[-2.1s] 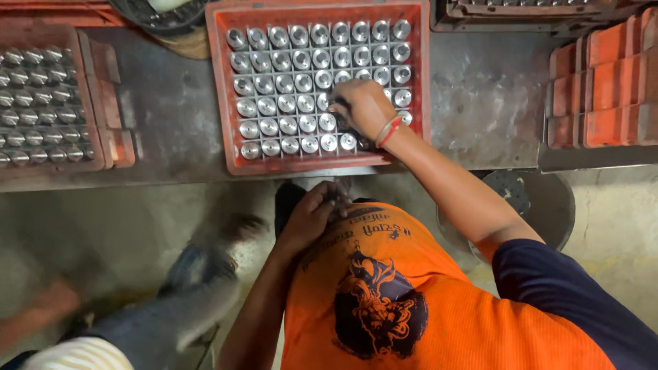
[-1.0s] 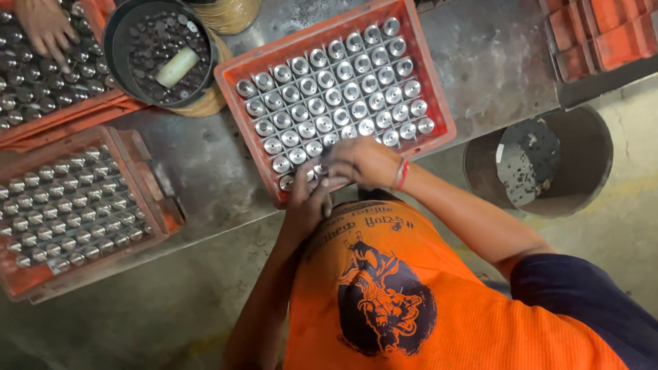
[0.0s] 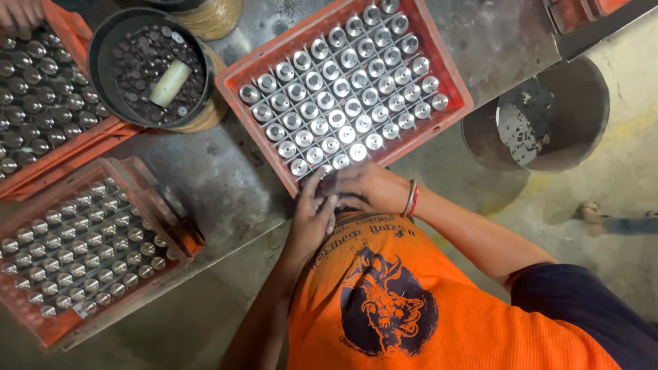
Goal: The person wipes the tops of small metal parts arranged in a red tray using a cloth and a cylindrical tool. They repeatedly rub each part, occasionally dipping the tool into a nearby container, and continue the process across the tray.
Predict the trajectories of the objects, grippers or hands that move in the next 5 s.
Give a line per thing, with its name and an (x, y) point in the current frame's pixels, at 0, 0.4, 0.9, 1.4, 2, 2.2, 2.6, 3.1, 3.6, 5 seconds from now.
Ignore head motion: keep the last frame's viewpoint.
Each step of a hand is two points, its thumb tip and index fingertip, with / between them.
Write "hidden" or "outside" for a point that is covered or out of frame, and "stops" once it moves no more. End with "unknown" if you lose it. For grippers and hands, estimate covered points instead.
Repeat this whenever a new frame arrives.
handful of small dark discs: (324, 191) (317, 229) (300, 222) (314, 192) (309, 195) (311, 216) (308, 212) (311, 202) (283, 204) hidden
left hand: (334, 199)/(326, 174) (320, 234)/(326, 227) (299, 211)/(305, 209) (314, 189)/(302, 166) (301, 196)/(297, 174) (299, 199)/(312, 204) (304, 204)/(313, 196) (308, 197)/(315, 194) (279, 200)/(283, 190) (283, 191)/(273, 177)
right hand: (338, 203)/(329, 189) (325, 134)/(321, 129) (325, 131)/(316, 122) (327, 190)/(318, 178) (318, 191)/(314, 185) (319, 137)/(308, 129) (308, 141)/(303, 134) (320, 219)/(307, 199) (292, 144)/(288, 141) (311, 170)/(301, 163)

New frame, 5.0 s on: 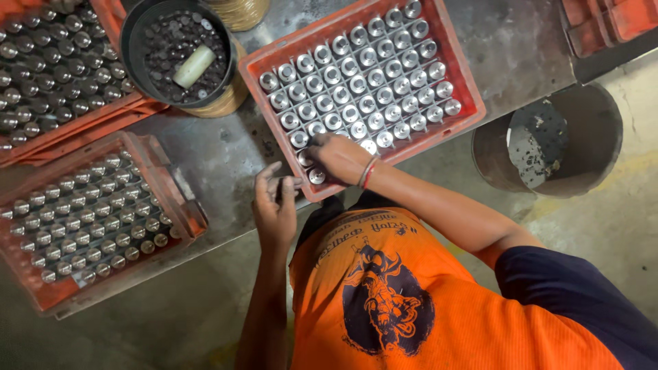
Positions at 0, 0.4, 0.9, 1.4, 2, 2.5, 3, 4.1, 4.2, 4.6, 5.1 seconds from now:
handful of small dark discs: hidden hidden hidden hidden hidden outside outside (324, 27) (360, 96) (381, 176) (345, 180)
left hand: (289, 178)/(280, 164) (281, 177)/(275, 164) (253, 98)/(246, 85) outside outside outside outside outside/(321, 8) (351, 72)/(359, 85) (371, 159)/(380, 163) (339, 160)/(343, 167)
right hand: (318, 163)/(309, 155) (311, 166)/(306, 158) (327, 159)/(318, 140) (423, 92)/(430, 79) (428, 86)/(433, 72) (429, 85)/(433, 76) (425, 87)/(431, 78) (425, 94)/(426, 85) (426, 99)/(426, 88) (392, 168)/(383, 152) (372, 142)/(371, 132)

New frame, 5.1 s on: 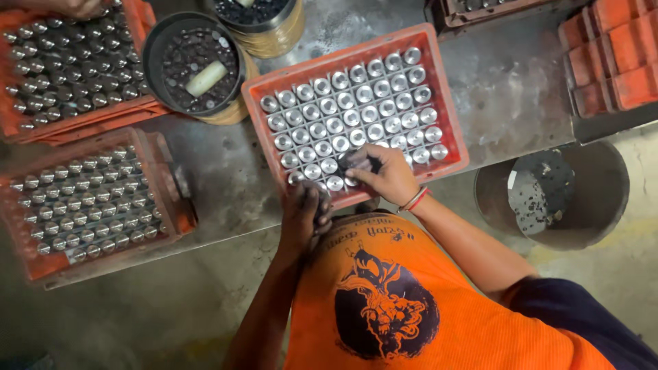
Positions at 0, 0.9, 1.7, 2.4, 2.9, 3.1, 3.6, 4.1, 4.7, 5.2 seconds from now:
handful of small dark discs: (318, 209) (297, 218) (309, 223) (303, 220) (313, 222) (313, 232) (322, 222) (334, 225) (333, 228) (329, 218)
left hand: (315, 189)/(318, 196) (304, 214)/(305, 209) (320, 216)/(327, 219) (313, 214)/(311, 215) (323, 213)/(323, 221) (312, 218)/(321, 224) (324, 211)/(328, 204) (333, 209)/(333, 180) (333, 221)/(340, 224) (336, 214)/(331, 213)
right hand: (350, 176)/(351, 167) (313, 169)/(309, 167) (331, 172)/(328, 165) (321, 200)/(319, 190) (344, 163)/(344, 157) (349, 171)/(345, 167) (328, 197)/(327, 184) (349, 205)/(347, 196) (367, 155)/(367, 152) (339, 229)/(337, 217)

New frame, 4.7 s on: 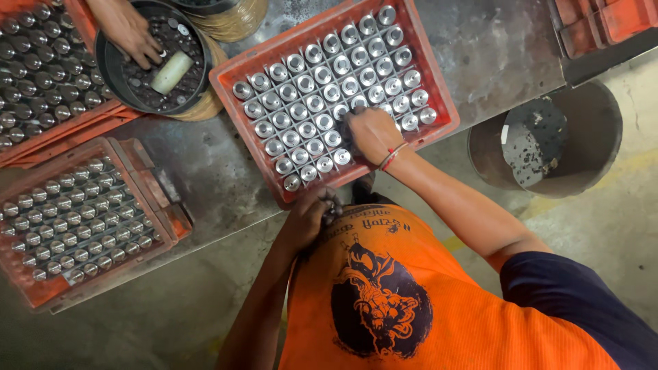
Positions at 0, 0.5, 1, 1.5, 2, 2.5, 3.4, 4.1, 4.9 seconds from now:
handful of small dark discs: (330, 210) (325, 200) (335, 212) (338, 211) (374, 213) (382, 218) (335, 185) (342, 188) (354, 179)
left hand: (329, 202)/(337, 205) (331, 195)/(326, 194) (337, 213)/(343, 212) (352, 208)/(352, 215) (388, 212)/(385, 213) (388, 219)/(391, 213) (347, 177)/(345, 192) (343, 177)/(353, 187) (359, 181)/(353, 166)
right hand: (355, 128)/(354, 125) (336, 210)/(332, 198) (373, 125)/(370, 119) (362, 127)/(374, 115) (390, 168)/(388, 161) (385, 96)/(379, 92) (360, 166)/(350, 149) (389, 116)/(384, 109) (370, 188)/(359, 171)

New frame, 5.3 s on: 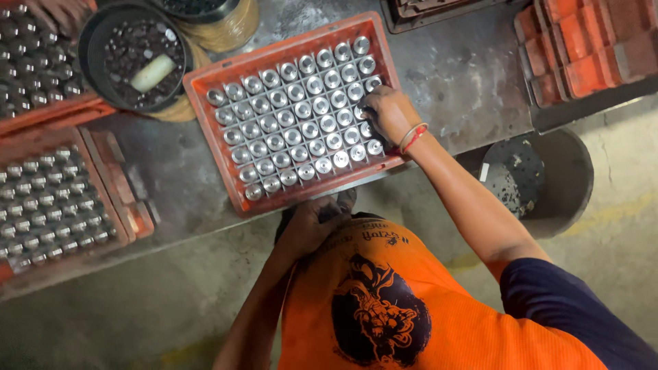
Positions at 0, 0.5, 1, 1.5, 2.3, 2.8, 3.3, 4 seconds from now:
handful of small dark discs: (329, 213) (332, 222) (321, 204) (300, 222) (300, 218) (307, 225) (296, 222) (310, 209)
left hand: (346, 219)/(337, 221) (347, 225)/(347, 224) (318, 195)/(323, 195) (311, 225)/(314, 221) (317, 220)/(316, 210) (309, 221)/(315, 222) (300, 218)/(304, 220) (306, 204)/(316, 208)
right hand: (364, 110)/(363, 103) (358, 130)/(360, 114) (340, 188)/(338, 179) (368, 130)/(370, 125) (343, 160)/(348, 144) (361, 141)/(358, 128) (379, 94)/(377, 92) (301, 221)/(293, 192)

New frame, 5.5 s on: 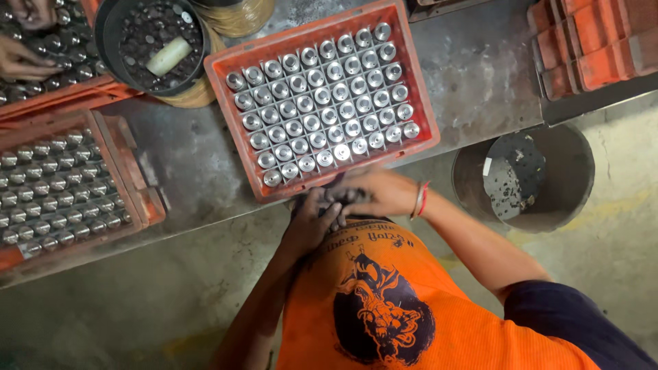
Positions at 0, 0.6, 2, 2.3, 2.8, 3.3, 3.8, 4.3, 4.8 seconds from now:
handful of small dark discs: (332, 202) (292, 232) (283, 226) (271, 233) (267, 225) (276, 232) (274, 227) (282, 221) (278, 226)
left hand: (338, 206)/(333, 202) (301, 232)/(308, 230) (285, 212)/(294, 230) (273, 227)/(284, 226) (276, 218)/(275, 211) (280, 237)/(283, 227) (278, 216)/(282, 213) (291, 220)/(295, 184) (281, 229)/(291, 225)
right hand: (349, 209)/(338, 191) (277, 180)/(271, 174) (285, 213)/(283, 204) (293, 172)/(293, 166) (273, 206)/(270, 185) (299, 181)/(300, 171) (311, 162)/(311, 154) (287, 228)/(273, 211) (324, 171)/(320, 164)

